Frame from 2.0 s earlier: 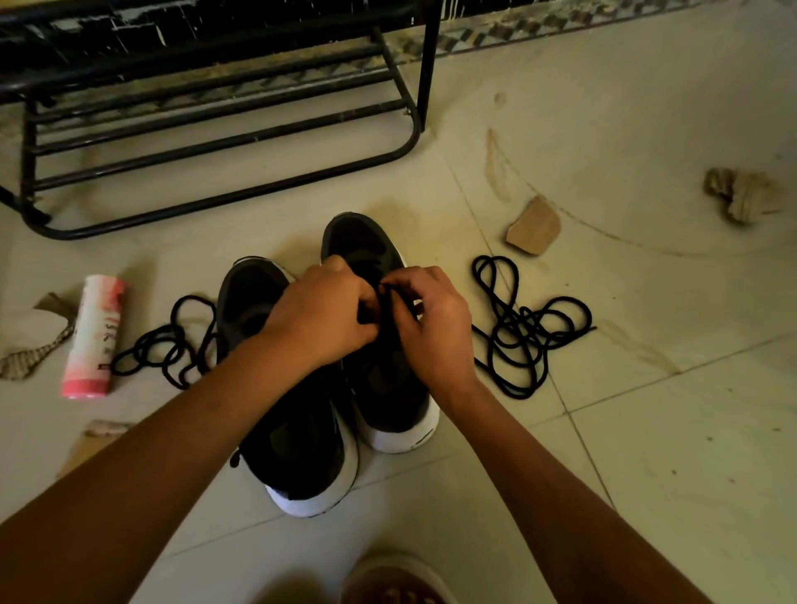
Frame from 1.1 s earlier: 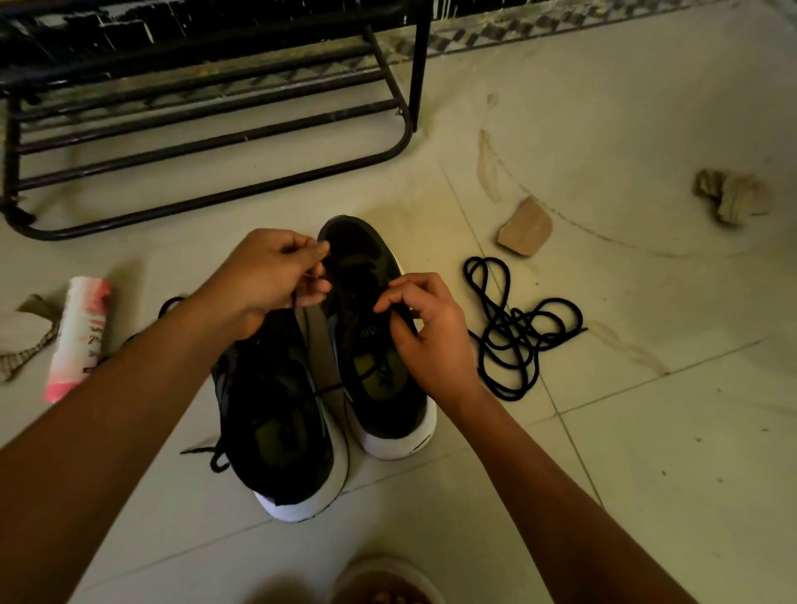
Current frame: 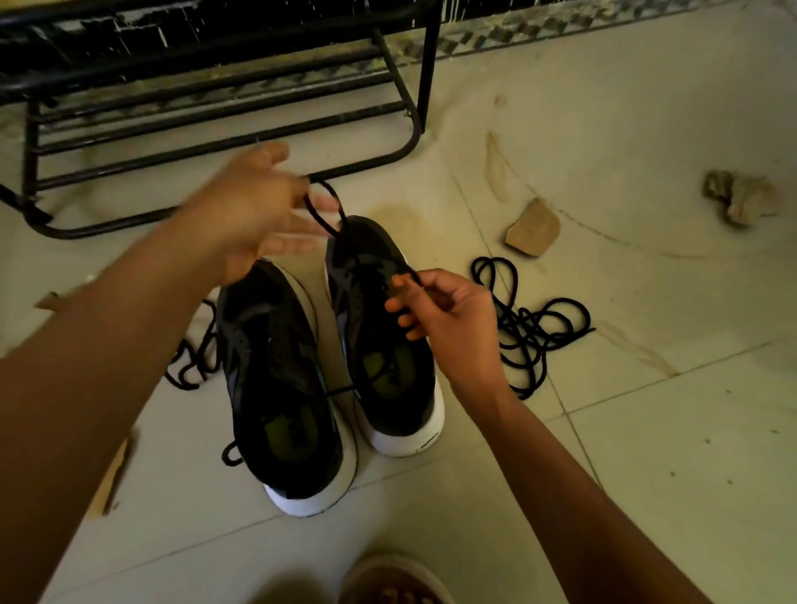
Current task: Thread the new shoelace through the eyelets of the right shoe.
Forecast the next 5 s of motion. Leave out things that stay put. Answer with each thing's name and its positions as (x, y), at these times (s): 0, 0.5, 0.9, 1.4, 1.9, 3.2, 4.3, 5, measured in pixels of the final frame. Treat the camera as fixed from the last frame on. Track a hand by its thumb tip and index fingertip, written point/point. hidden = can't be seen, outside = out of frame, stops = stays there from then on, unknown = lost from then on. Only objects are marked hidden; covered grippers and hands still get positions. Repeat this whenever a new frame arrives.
black shoelace: (364, 247) (396, 271) (371, 278) (364, 292) (365, 293) (361, 298) (341, 299) (346, 300)
left hand: (315, 190)/(297, 157) (378, 306)/(349, 294) (342, 293)/(346, 278) (350, 302)/(358, 292) (350, 302)/(356, 292) (355, 287)/(362, 306) (208, 240)/(212, 228) (318, 282)/(328, 296)
right hand: (398, 282)/(391, 285) (390, 289)/(403, 276) (378, 298)/(390, 279) (372, 305)/(369, 276) (376, 297)/(366, 284) (382, 296)/(372, 276) (367, 328)/(394, 284) (402, 333)/(404, 299)

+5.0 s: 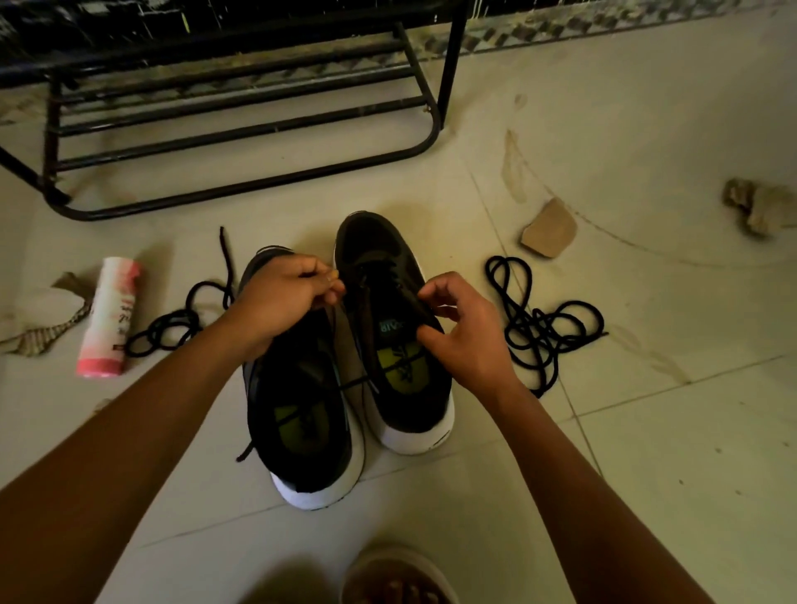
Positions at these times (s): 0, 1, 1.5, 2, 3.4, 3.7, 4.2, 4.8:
black shoelace: (361, 293) (382, 345) (381, 325) (326, 179) (372, 298) (404, 297) (408, 292) (410, 295)
left hand: (334, 274)/(344, 288) (392, 347)/(382, 347) (386, 346)/(374, 350) (284, 111)/(310, 88) (369, 311)/(359, 305) (411, 292)/(408, 287) (408, 281)/(399, 276) (411, 290)/(416, 286)
right hand: (415, 328)/(419, 295) (404, 365)/(385, 355) (439, 334)/(438, 317) (425, 305)/(417, 292) (423, 308)/(413, 297) (422, 309)/(411, 298) (428, 308)/(416, 297) (420, 312)/(409, 301)

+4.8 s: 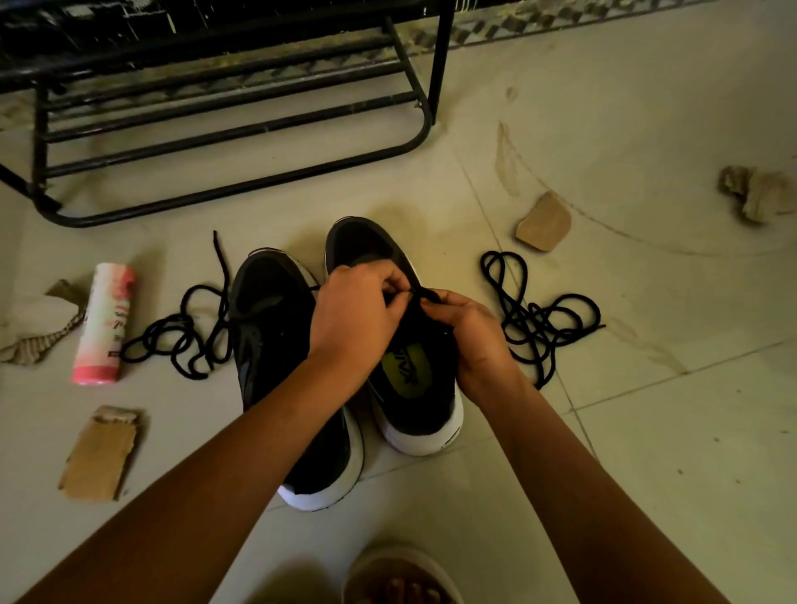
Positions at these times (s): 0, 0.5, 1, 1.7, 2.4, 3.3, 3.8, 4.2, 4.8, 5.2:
black shoelace: (405, 293) (404, 294) (406, 291) (453, 286) (405, 299) (411, 303) (400, 299) (376, 290) stops
left hand: (405, 288)/(410, 284) (397, 291)/(396, 277) (401, 295)/(392, 281) (409, 309)/(358, 320) (381, 326)/(352, 361) (372, 326)/(352, 361) (380, 291)/(351, 322) (350, 296)/(362, 282) (357, 298)/(361, 291) (350, 292)/(363, 289)
right hand: (415, 310)/(404, 299) (417, 308)/(405, 293) (425, 291)/(408, 287) (507, 271)/(501, 261) (422, 299)/(406, 283) (429, 291)/(414, 296) (437, 292)/(421, 300) (434, 295)/(419, 302) (410, 305)/(408, 302) (399, 316)/(397, 289)

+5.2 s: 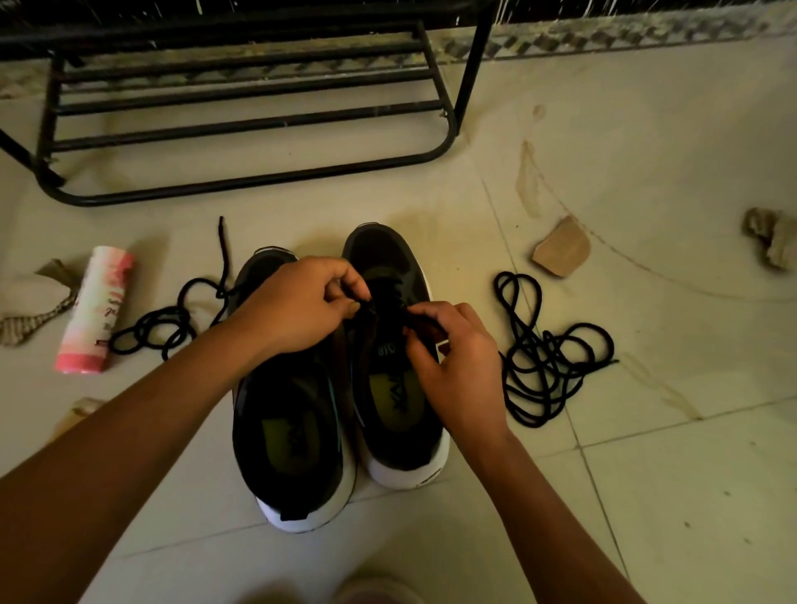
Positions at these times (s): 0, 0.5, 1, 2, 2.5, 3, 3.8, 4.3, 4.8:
black shoelace: (381, 306) (401, 315) (405, 315) (395, 307) (386, 302) (387, 298) (406, 306) (390, 295) (403, 312)
left hand: (358, 303)/(372, 301) (410, 317)/(401, 290) (400, 315)/(402, 298) (386, 295)/(383, 289) (367, 303)/(376, 300) (368, 290)/(376, 288) (391, 294)/(404, 294) (380, 288)/(388, 278) (411, 312)/(403, 299)
right hand: (408, 333)/(407, 304) (422, 326)/(415, 303) (421, 325)/(416, 306) (418, 328)/(416, 312) (420, 323)/(420, 308) (416, 323)/(418, 312) (428, 318)/(417, 319) (425, 317)/(415, 316) (421, 324)/(412, 302)

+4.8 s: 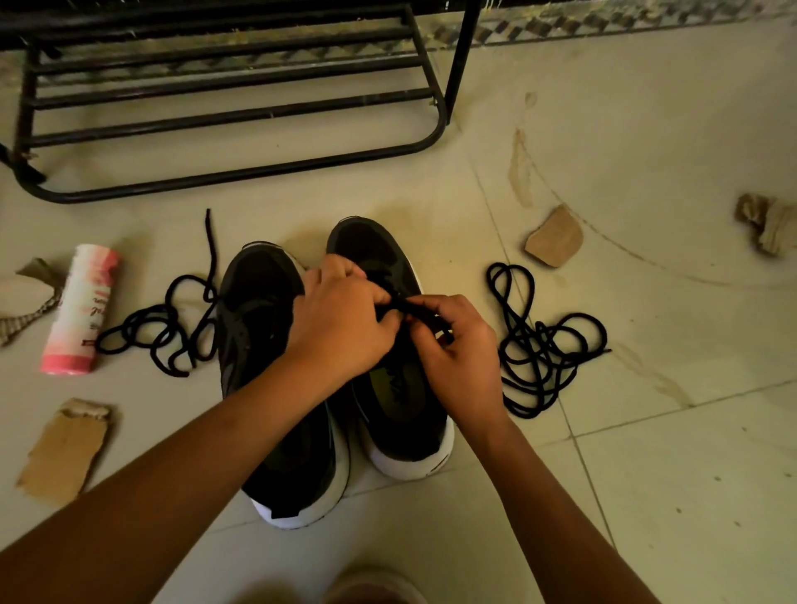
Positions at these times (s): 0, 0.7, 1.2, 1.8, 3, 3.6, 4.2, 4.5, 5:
black shoelace: (394, 305) (398, 307) (397, 314) (400, 316) (390, 301) (382, 303) (363, 283) (315, 298) (265, 254)
left hand: (402, 306)/(394, 292) (396, 293)/(399, 298) (390, 305)/(385, 301) (390, 305)/(368, 294) (382, 282)/(385, 285) (383, 297)/(387, 301) (372, 238)/(384, 252) (321, 311)/(282, 324) (223, 236)/(179, 268)
right hand: (412, 318)/(403, 295) (412, 330)/(403, 294) (408, 334)/(404, 306) (407, 336)/(400, 301) (409, 329)/(399, 282) (410, 328)/(395, 284) (406, 329)/(390, 282) (410, 327)/(395, 278) (418, 323)/(407, 273)

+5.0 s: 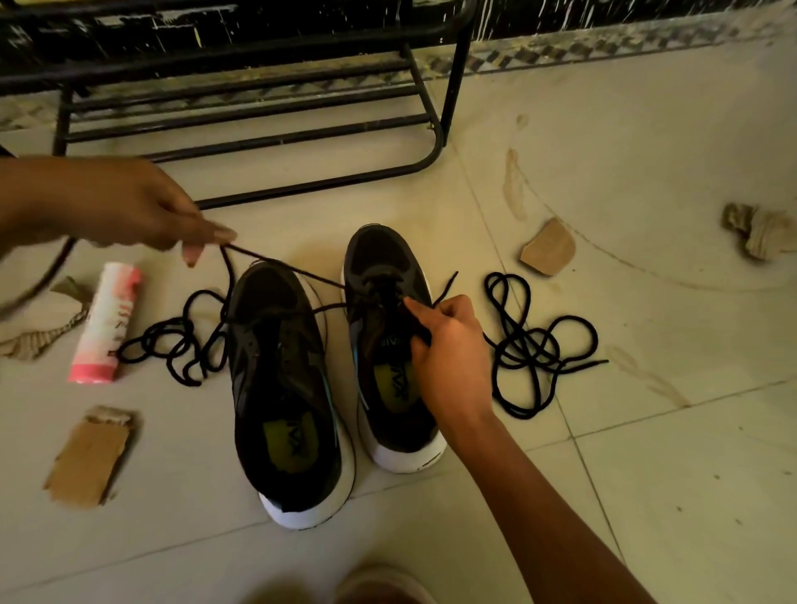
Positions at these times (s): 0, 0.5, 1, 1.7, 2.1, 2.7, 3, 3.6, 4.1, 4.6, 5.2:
black shoelace: (280, 264) (349, 202) (360, 240) (345, 277) (381, 299) (373, 310) (369, 307) (374, 308) (378, 310) (385, 313) (431, 299)
left hand: (246, 247)/(203, 278) (336, 169)/(364, 181) (333, 172)/(360, 174) (308, 248)/(302, 204) (380, 304)/(388, 283) (355, 309)/(373, 302) (357, 301)/(365, 298) (362, 302)/(368, 300) (371, 309)/(377, 297) (377, 309)/(384, 302) (375, 330)/(358, 345)
right hand: (420, 329)/(408, 282) (376, 327)/(396, 276) (396, 299)/(388, 283) (401, 289)/(390, 282) (384, 303)/(381, 293) (363, 334)/(375, 313) (363, 334)/(373, 316) (367, 335)/(373, 314) (394, 321)/(380, 313) (385, 330)/(381, 321) (491, 286)/(477, 283)

